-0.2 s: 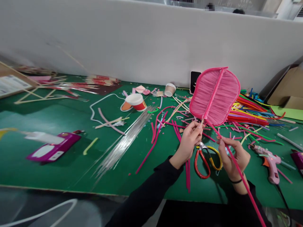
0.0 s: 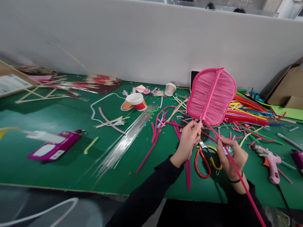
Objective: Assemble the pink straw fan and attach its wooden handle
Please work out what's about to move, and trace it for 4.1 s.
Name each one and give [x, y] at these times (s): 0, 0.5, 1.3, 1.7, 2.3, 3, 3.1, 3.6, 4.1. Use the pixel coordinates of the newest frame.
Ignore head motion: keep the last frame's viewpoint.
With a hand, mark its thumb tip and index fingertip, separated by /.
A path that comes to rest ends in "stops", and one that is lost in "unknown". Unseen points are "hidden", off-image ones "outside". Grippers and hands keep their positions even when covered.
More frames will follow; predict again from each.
pink straw fan with wooden handle: [212, 96] [207, 96] [210, 96] [210, 96] [207, 95] [204, 95] [209, 95] stops
long pink straw: [235, 167] [235, 167] [245, 159] [248, 152] [246, 141] [250, 160] [250, 160] [250, 160] [251, 157]
left hand: [203, 122]/[200, 129] [201, 120]/[197, 130] [202, 120]/[196, 131] [203, 120]/[195, 131] [202, 120]/[194, 131] [197, 117]/[197, 129] [196, 118]/[195, 132] [199, 117]/[195, 132] [200, 119]/[198, 129]
right hand: [219, 142]/[218, 141] [215, 141]/[215, 139] [217, 138]/[217, 137] [219, 136]/[219, 135] [237, 138]/[235, 135] [230, 148]/[226, 147] [230, 149]/[225, 148] [231, 150]/[226, 148] [234, 147]/[230, 145]

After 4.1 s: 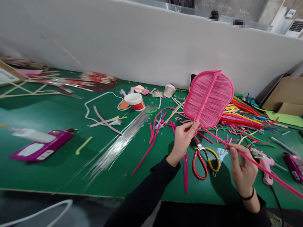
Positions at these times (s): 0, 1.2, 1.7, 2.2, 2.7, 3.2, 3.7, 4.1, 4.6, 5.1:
pink straw fan with wooden handle: [209, 99] [212, 101] [215, 103] [214, 104] [212, 102] [212, 102] [214, 103] [215, 104] [217, 106] [218, 106]
long pink straw: [247, 158] [254, 129] [256, 125] [255, 128] [253, 129] stops
left hand: [200, 121]/[197, 131] [203, 125]/[201, 131] [205, 127]/[201, 134] [205, 128]/[200, 134] [202, 126]/[199, 131] [202, 127]/[200, 130] [203, 128]/[201, 131] [204, 128]/[202, 133] [206, 129]/[203, 135] [207, 130]/[204, 135]
right hand: [232, 149]/[228, 147] [232, 125]/[232, 125] [230, 122]/[229, 120] [229, 123]/[228, 121] [230, 127]/[231, 124] stops

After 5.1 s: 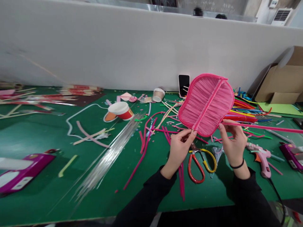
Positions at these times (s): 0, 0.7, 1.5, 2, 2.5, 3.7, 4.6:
long pink straw: [246, 125] [247, 114] [247, 114] [243, 108] [244, 110] [237, 107] [232, 109]
right hand: [221, 126]/[223, 123] [217, 128]/[224, 126] [218, 129]/[223, 125] [219, 129]/[223, 123] [219, 129]/[223, 123] [218, 129]/[229, 117] [219, 130]/[237, 118]

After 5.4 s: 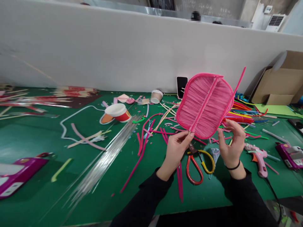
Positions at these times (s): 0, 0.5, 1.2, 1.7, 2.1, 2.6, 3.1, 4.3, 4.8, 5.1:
long pink straw: [228, 110] [227, 107] [225, 105] [229, 107] [234, 110] [234, 108] [231, 108] [223, 104] [229, 107] [230, 108]
left hand: [195, 133]/[192, 141] [193, 131]/[190, 139] [194, 130]/[191, 140] [196, 133]/[193, 141] [198, 135]/[197, 143] [198, 136]/[196, 147] [200, 136]/[200, 146] [196, 132]/[192, 139] [199, 134]/[193, 141] [198, 134]/[192, 140]
right hand: [220, 130]/[230, 123] [244, 121]/[235, 127] [204, 136]/[202, 141] [199, 140]/[199, 138] [199, 138]/[200, 137] [202, 137]/[202, 136] [201, 136]/[203, 135] [210, 136]/[208, 134] [218, 130]/[214, 130] [217, 130]/[214, 131]

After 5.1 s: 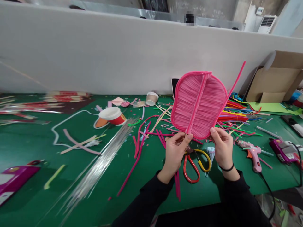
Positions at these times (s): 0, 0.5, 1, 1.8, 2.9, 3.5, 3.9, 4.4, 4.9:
pink straw fan with wooden handle: [199, 105] [199, 106] [201, 110] [202, 109] [205, 112] [206, 113] [208, 115] [205, 112] [204, 110]
long pink straw: [223, 107] [223, 108] [225, 110] [228, 112] [230, 118] [231, 119] [234, 120] [229, 116] [229, 116]
right hand: [211, 129]/[208, 130] [211, 129]/[209, 131] [217, 123]/[214, 122] [219, 122]/[216, 124] [224, 121]/[221, 122] [226, 122]/[223, 124] [233, 121]/[229, 121] [216, 127]/[216, 129] [213, 127]/[214, 133]

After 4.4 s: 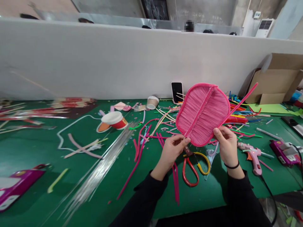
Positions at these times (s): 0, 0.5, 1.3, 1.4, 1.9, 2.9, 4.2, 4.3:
pink straw fan with wooden handle: [203, 114] [202, 113] [202, 110] [201, 106] [197, 110] [200, 109] stops
long pink straw: [227, 118] [226, 118] [226, 114] [224, 111] [216, 112] [223, 112] [225, 113] [225, 112]
left hand: [192, 138]/[187, 145] [191, 139]/[187, 144] [192, 139]/[191, 144] [192, 138]/[193, 141] [192, 137]/[192, 140] [187, 138]/[190, 141] [185, 137]/[187, 138] [185, 136]/[187, 138]
right hand: [214, 129]/[214, 131] [211, 130]/[212, 136] [193, 139]/[195, 141] [196, 137]/[198, 138] [194, 135]/[195, 138] [207, 131]/[202, 134] [207, 131]/[207, 139] [207, 131]/[206, 137]

